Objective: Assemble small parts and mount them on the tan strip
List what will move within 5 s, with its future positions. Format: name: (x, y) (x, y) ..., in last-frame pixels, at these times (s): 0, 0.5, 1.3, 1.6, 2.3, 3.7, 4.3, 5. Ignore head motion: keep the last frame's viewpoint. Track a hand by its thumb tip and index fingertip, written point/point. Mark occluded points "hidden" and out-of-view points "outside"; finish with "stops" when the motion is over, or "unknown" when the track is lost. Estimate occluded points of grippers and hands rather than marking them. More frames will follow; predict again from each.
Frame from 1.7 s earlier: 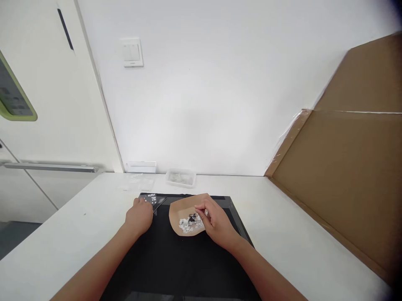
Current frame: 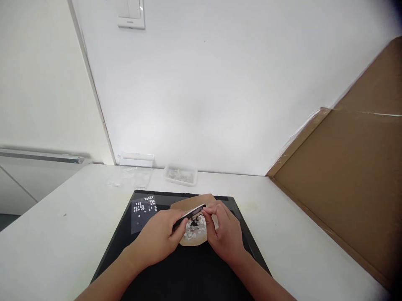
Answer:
tiny translucent part: (203, 210) (200, 210) (194, 217) (192, 218) (200, 210) (201, 208) (195, 214) (200, 212)
right hand: (207, 213)/(206, 215) (202, 211)/(201, 216) (197, 215)/(199, 219) (196, 216)/(198, 222) (201, 212)/(201, 219) (202, 211)/(203, 218) (199, 212)/(201, 219) (202, 211)/(204, 217)

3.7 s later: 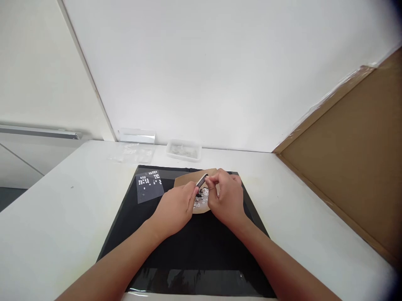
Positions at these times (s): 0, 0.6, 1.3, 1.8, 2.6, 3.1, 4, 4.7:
tiny translucent part: (206, 180) (200, 185) (205, 183) (207, 183) (204, 184) (206, 180) (205, 181) (202, 183)
left hand: (196, 190)/(192, 201) (195, 189)/(190, 200) (195, 190)/(192, 199) (196, 191)/(195, 200) (197, 191)/(194, 196) (196, 188)/(194, 189) stops

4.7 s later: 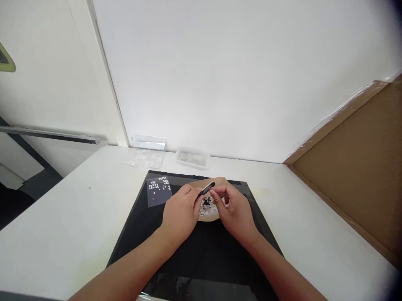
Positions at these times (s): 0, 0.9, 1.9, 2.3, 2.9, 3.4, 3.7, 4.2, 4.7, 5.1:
tiny translucent part: (211, 191) (210, 192) (212, 191) (210, 194) (208, 194) (209, 193) (211, 192) (214, 189) (217, 187) (220, 186)
right hand: (211, 192)/(212, 193) (212, 193)/(213, 192) (216, 191)/(215, 195) (214, 192)/(214, 197) (213, 192)/(214, 197) (212, 192)/(213, 198) (212, 191)/(214, 196) (215, 189)/(215, 193) (218, 188)/(218, 190) (221, 187)/(222, 189)

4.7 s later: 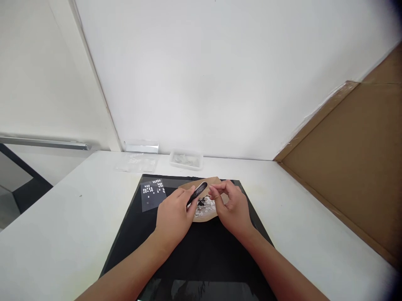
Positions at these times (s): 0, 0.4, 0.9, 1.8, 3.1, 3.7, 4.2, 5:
tiny translucent part: (210, 187) (213, 186) (214, 185) (209, 188) (205, 192) (202, 197) (205, 192) (205, 191)
left hand: (195, 198)/(195, 188) (193, 198)/(191, 194) (192, 197)/(190, 193) (190, 192)/(192, 189) (195, 195)/(202, 192) (197, 195)/(201, 190) (202, 198)/(206, 193) (199, 196)/(204, 205)
right hand: (211, 188)/(211, 190) (214, 187)/(215, 189) (214, 187)/(215, 188) (212, 189)/(211, 188) (207, 191)/(206, 194) (205, 199)/(203, 198) (209, 193)/(207, 190) (208, 194)/(206, 196)

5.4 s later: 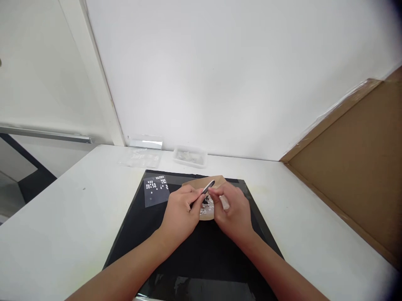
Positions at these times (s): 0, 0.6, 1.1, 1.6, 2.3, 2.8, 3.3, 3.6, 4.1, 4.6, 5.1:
black metal tweezers: (202, 193) (200, 194) (202, 193) (202, 191) (204, 191) (204, 190) (203, 191) (198, 190) (191, 186) stops
tiny translucent part: (209, 191) (205, 194) (207, 194) (207, 191) (209, 189) (209, 189) (209, 189) (216, 183) (221, 181) stops
left hand: (203, 195)/(208, 203) (203, 195)/(207, 205) (204, 194)/(207, 204) (203, 194)/(207, 204) (204, 194)/(209, 202) (203, 194)/(210, 193) (202, 194)/(208, 192) (198, 193)/(204, 189) (191, 188)/(195, 186) stops
right hand: (211, 191)/(210, 194) (211, 192)/(211, 198) (211, 193)/(211, 199) (211, 194)/(210, 199) (213, 191)/(212, 197) (212, 191)/(212, 193) (211, 190)/(210, 190) (218, 186)/(217, 184) (223, 183)/(222, 181) (223, 181)/(222, 179) (224, 181)/(221, 177)

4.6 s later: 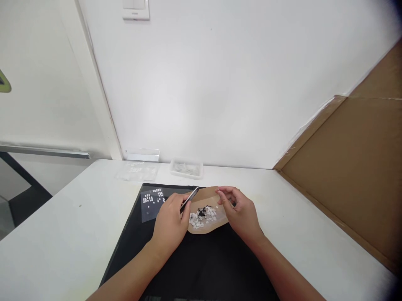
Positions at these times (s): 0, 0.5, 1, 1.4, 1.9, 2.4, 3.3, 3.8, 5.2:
tiny translucent part: (217, 190) (217, 189) (215, 183) (200, 163) (193, 166) (193, 164) (192, 169) hidden hidden
right hand: (219, 192)/(218, 190) (220, 192)/(218, 188) (217, 184)/(216, 182) (201, 163)/(200, 165) (195, 166)/(195, 168) (195, 164)/(192, 166) (194, 169)/(194, 170) (195, 161)/(192, 160) (196, 162)/(194, 162)

